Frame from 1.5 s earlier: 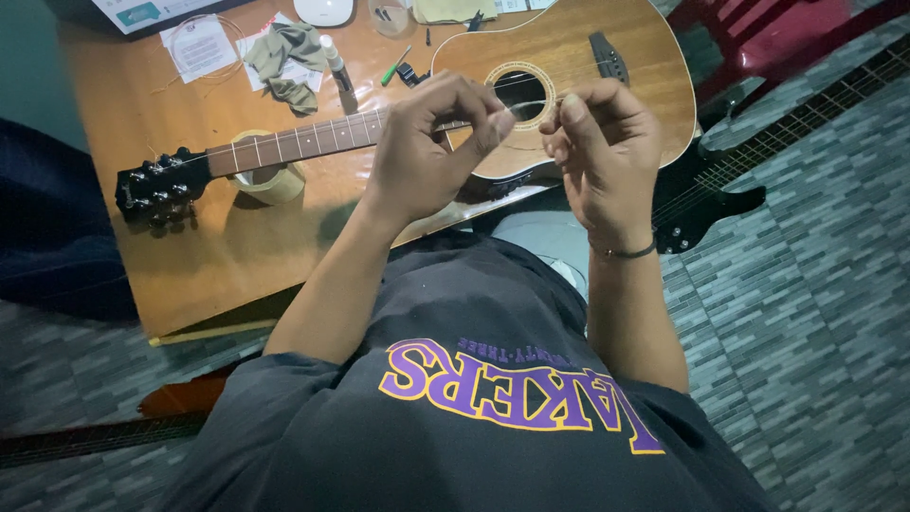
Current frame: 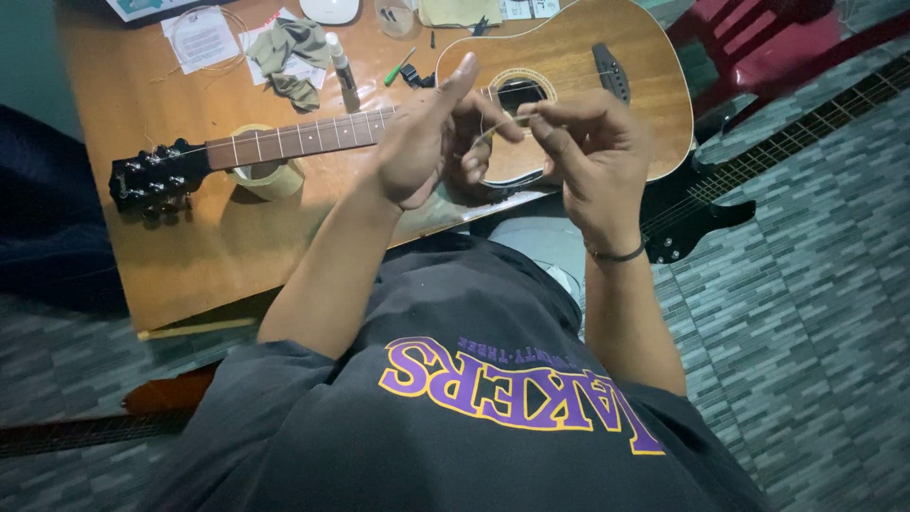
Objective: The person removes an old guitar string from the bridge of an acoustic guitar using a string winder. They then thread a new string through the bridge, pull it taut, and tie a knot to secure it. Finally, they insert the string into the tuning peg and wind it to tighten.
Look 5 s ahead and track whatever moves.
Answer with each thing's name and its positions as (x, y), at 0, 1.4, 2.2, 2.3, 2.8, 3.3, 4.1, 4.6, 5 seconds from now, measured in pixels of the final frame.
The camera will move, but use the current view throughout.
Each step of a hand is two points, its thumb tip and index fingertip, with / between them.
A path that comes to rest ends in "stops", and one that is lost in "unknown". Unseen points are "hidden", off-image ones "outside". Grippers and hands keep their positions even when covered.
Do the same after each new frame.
coiled guitar string: (500, 128) (510, 127) (492, 33) (487, 18) outside outside outside outside outside
left hand: (472, 62)/(513, 134) (509, 127)/(517, 122) outside outside (493, 67)/(464, 30) (499, 90)/(475, 51) (449, 134)/(444, 104) (339, 165)/(319, 142) (131, 134)/(131, 139)
right hand: (535, 122)/(544, 113) (528, 126)/(541, 90) (508, 33)/(501, 21) (497, 25)/(493, 9) outside outside (522, 118)/(519, 83) (393, 155)/(380, 119) (330, 164)/(306, 133)

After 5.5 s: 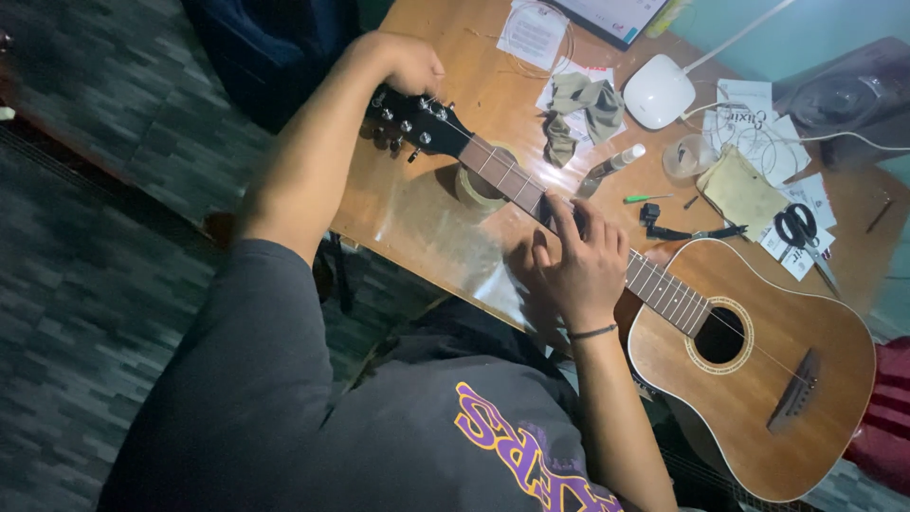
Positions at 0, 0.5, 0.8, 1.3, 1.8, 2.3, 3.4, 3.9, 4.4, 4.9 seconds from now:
left hand: (437, 94)/(422, 81) (441, 94)/(436, 101) (451, 103)/(421, 98) (444, 89)/(426, 59) (449, 103)/(430, 89) (446, 101)/(437, 97) (437, 89)/(435, 93) (443, 87)/(434, 91) (448, 99)/(437, 95) (454, 100)/(441, 100)

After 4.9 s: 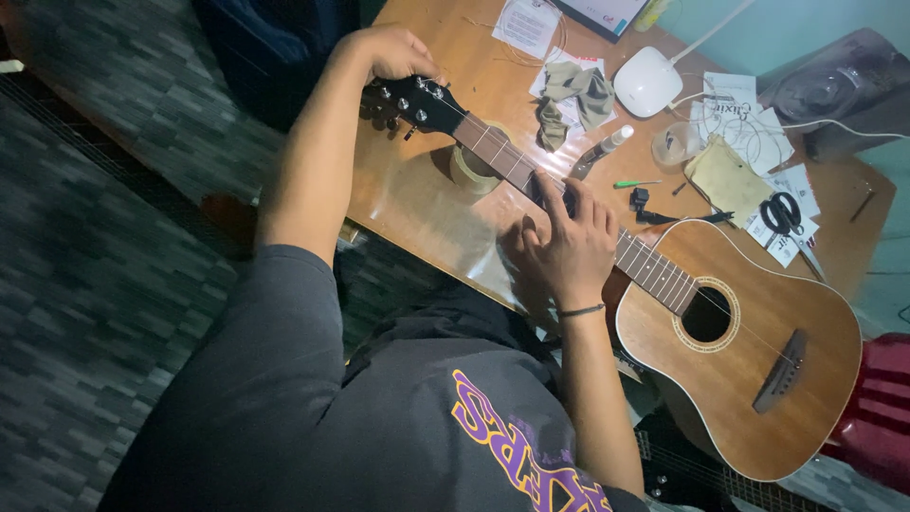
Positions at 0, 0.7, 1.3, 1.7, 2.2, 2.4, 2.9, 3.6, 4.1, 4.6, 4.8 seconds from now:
left hand: (448, 81)/(436, 83) (436, 68)/(432, 69) (436, 72)/(429, 75) (439, 78)/(433, 74) (439, 77)/(432, 78) (433, 74)/(434, 77) (433, 79)/(430, 86) (435, 79)/(431, 85) (431, 87)/(421, 86) (424, 91)/(422, 93) (433, 84)/(431, 85)

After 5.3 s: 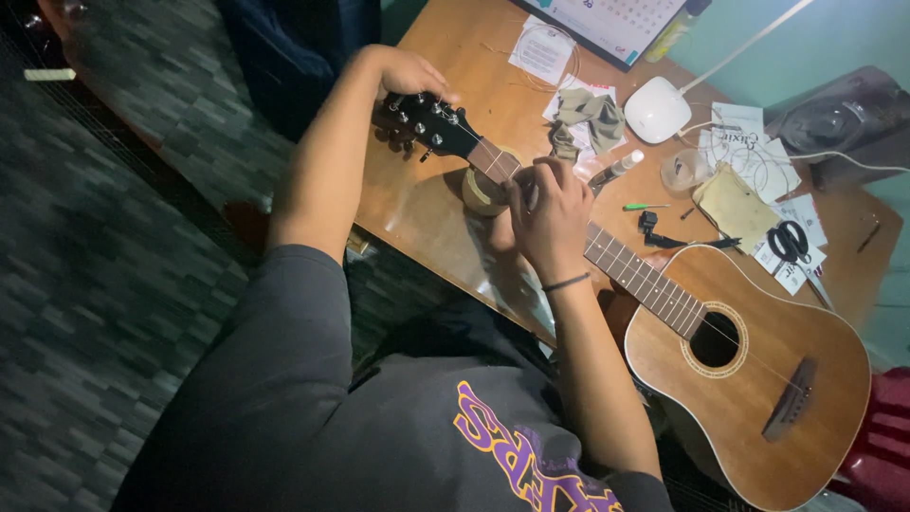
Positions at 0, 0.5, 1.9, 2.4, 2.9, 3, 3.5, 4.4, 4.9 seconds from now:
thin steel guitar string: (604, 239) (596, 231) (564, 209) (594, 224) (517, 188) (516, 187) (566, 203) (591, 219) (514, 188)
left hand: (460, 101)/(454, 102) (462, 108)/(447, 106) (435, 95)/(446, 99) (432, 96)/(421, 102) (436, 95)/(431, 97) (437, 95)/(431, 99) (438, 95)/(425, 101) (442, 98)/(439, 104) (440, 96)/(424, 102)
right hand: (510, 182)/(520, 182) (512, 157)/(513, 146) (441, 145)/(442, 120) (457, 105)/(453, 106) (447, 108)/(447, 107) (445, 106)/(444, 102) (452, 135)/(466, 135) (463, 96)/(458, 99) (444, 105)/(443, 104)

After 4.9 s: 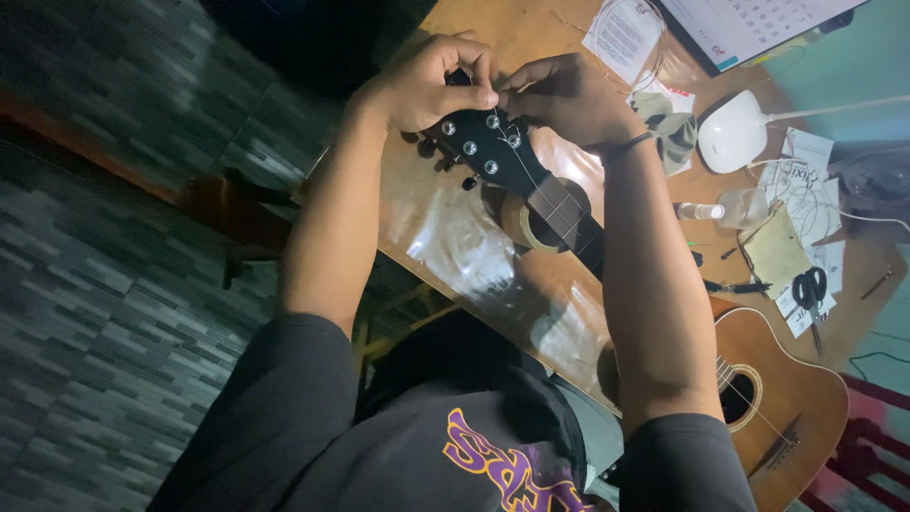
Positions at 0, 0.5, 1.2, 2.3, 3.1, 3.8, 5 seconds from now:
thin steel guitar string: (573, 235) (573, 237) (573, 238) (579, 236) (643, 289) stops
left hand: (499, 98)/(475, 100) (495, 99)/(474, 101) (495, 102)/(474, 100) (497, 108)/(475, 104) (497, 102)/(503, 98) (488, 113)/(495, 113) (495, 97)/(471, 101)
right hand: (498, 105)/(497, 102) (504, 112)/(497, 107) (508, 106)/(496, 106) (512, 94)/(517, 116) (484, 131)/(488, 135) (495, 155)/(498, 160) (489, 157)/(493, 158)

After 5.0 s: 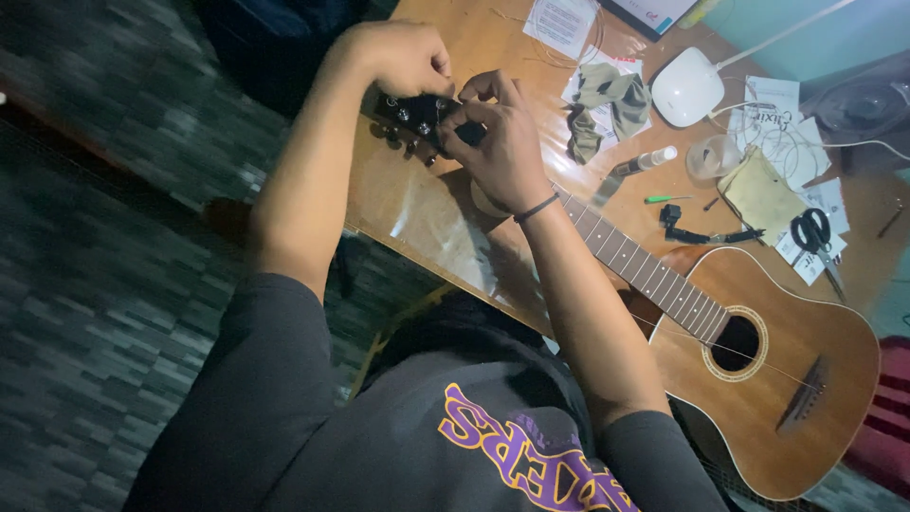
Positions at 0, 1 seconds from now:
left hand: (449, 90)/(428, 96) (400, 42)/(435, 54)
right hand: (444, 135)/(447, 135) (470, 108)/(474, 115)

